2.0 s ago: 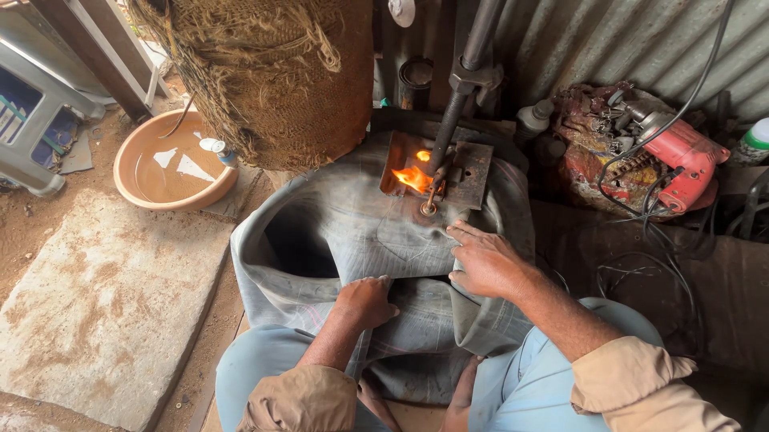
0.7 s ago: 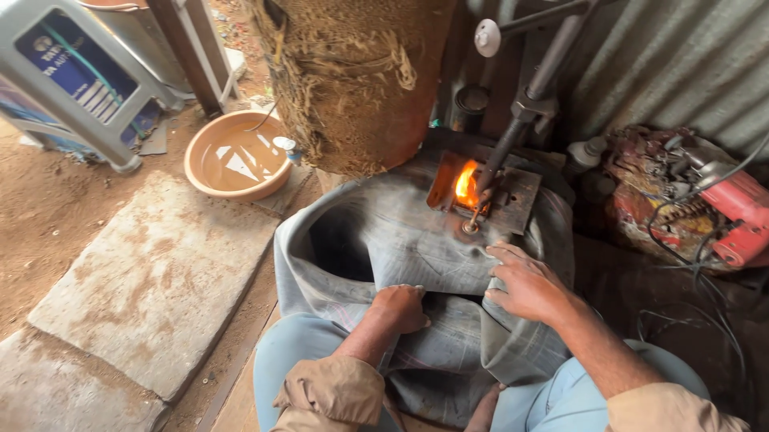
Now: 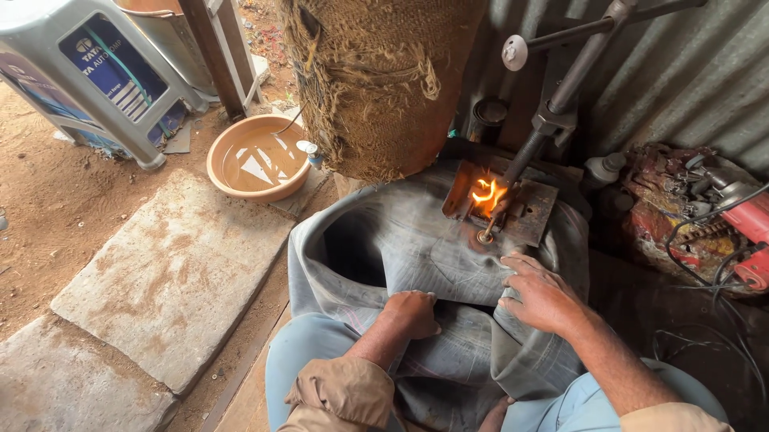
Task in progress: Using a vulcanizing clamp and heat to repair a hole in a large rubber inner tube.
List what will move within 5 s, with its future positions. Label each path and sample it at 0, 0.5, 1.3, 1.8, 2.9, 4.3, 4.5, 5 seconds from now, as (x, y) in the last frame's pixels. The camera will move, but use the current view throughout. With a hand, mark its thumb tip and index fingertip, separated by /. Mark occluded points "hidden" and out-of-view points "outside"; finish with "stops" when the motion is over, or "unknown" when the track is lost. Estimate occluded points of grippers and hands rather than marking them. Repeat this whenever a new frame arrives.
large grey rubber inner tube: (435, 272) (436, 272) (431, 273) (435, 270) (437, 268) (438, 271) (442, 264) (434, 249)
left hand: (436, 331)/(429, 305) (435, 329)/(430, 304) (416, 324)/(412, 302) (412, 370)/(409, 360) (341, 296)/(331, 268) (311, 281)/(304, 284) (299, 262)/(302, 265) (317, 249)/(314, 247)
right hand: (502, 302)/(506, 285) (502, 303)/(507, 287) (487, 296)/(492, 283) (448, 341)/(440, 318) (409, 326)/(431, 308) (400, 316)/(405, 321) (421, 270)/(414, 279) (434, 246)/(422, 244)

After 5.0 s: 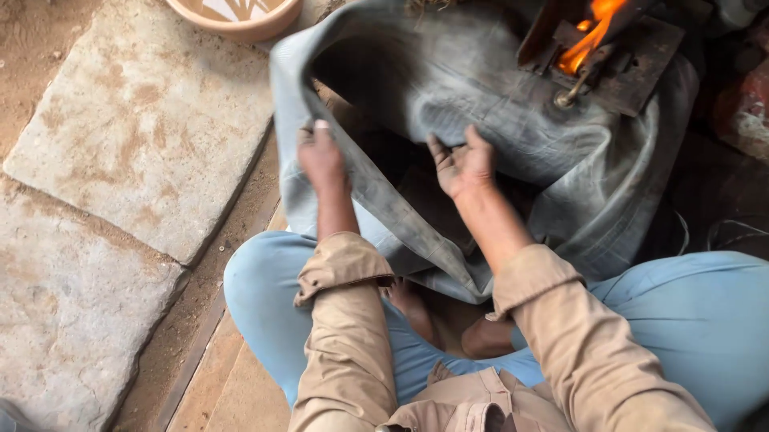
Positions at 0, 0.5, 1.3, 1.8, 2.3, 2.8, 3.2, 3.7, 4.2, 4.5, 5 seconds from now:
large grey rubber inner tube: (475, 126) (476, 127) (480, 133) (480, 138) (475, 141) (481, 135) (494, 139) (498, 135) (480, 132) (473, 137) (482, 157)
left hand: (325, 121)/(318, 117) (394, 121)/(409, 138) (409, 89)/(402, 82) (390, 123)/(346, 105) (456, 186)/(420, 155) (468, 174)/(443, 173) (513, 192)/(484, 180) (607, 241)/(578, 235) (624, 275)/(635, 214) (619, 258)/(615, 212) (587, 193)/(625, 133)
right hand: (475, 121)/(456, 117) (470, 129)/(447, 127) (466, 234)/(469, 216) (448, 197)/(459, 192) (479, 187)/(484, 179) (667, 144)/(676, 165) (670, 126)/(669, 153) (660, 129)/(652, 146) (654, 117)/(649, 141) (659, 129)/(657, 143) (646, 105)/(669, 91)

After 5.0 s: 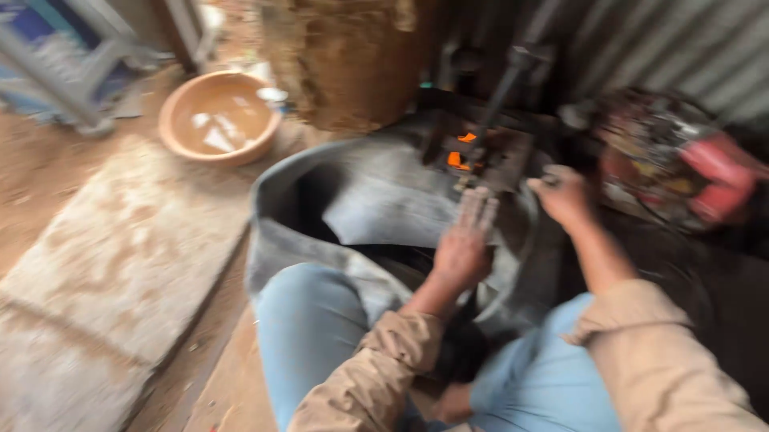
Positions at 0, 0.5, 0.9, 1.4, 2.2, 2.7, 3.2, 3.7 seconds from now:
large grey rubber inner tube: (402, 228) (414, 217) (412, 217) (405, 224) (405, 223) (409, 222) (393, 227) (393, 227)
left hand: (486, 248)/(495, 198) (497, 250)/(490, 199) (497, 258)/(491, 196) (449, 289)/(435, 279) (452, 267)/(441, 257) (457, 246)/(439, 236) (418, 225)/(448, 222) (471, 230)/(453, 198)
right hand: (531, 183)/(548, 172) (502, 189)/(530, 155) (505, 186)/(530, 157) (503, 188)/(527, 161) (506, 201)/(527, 164) (509, 193)/(533, 165) (437, 248)/(424, 225) (468, 233)/(463, 236)

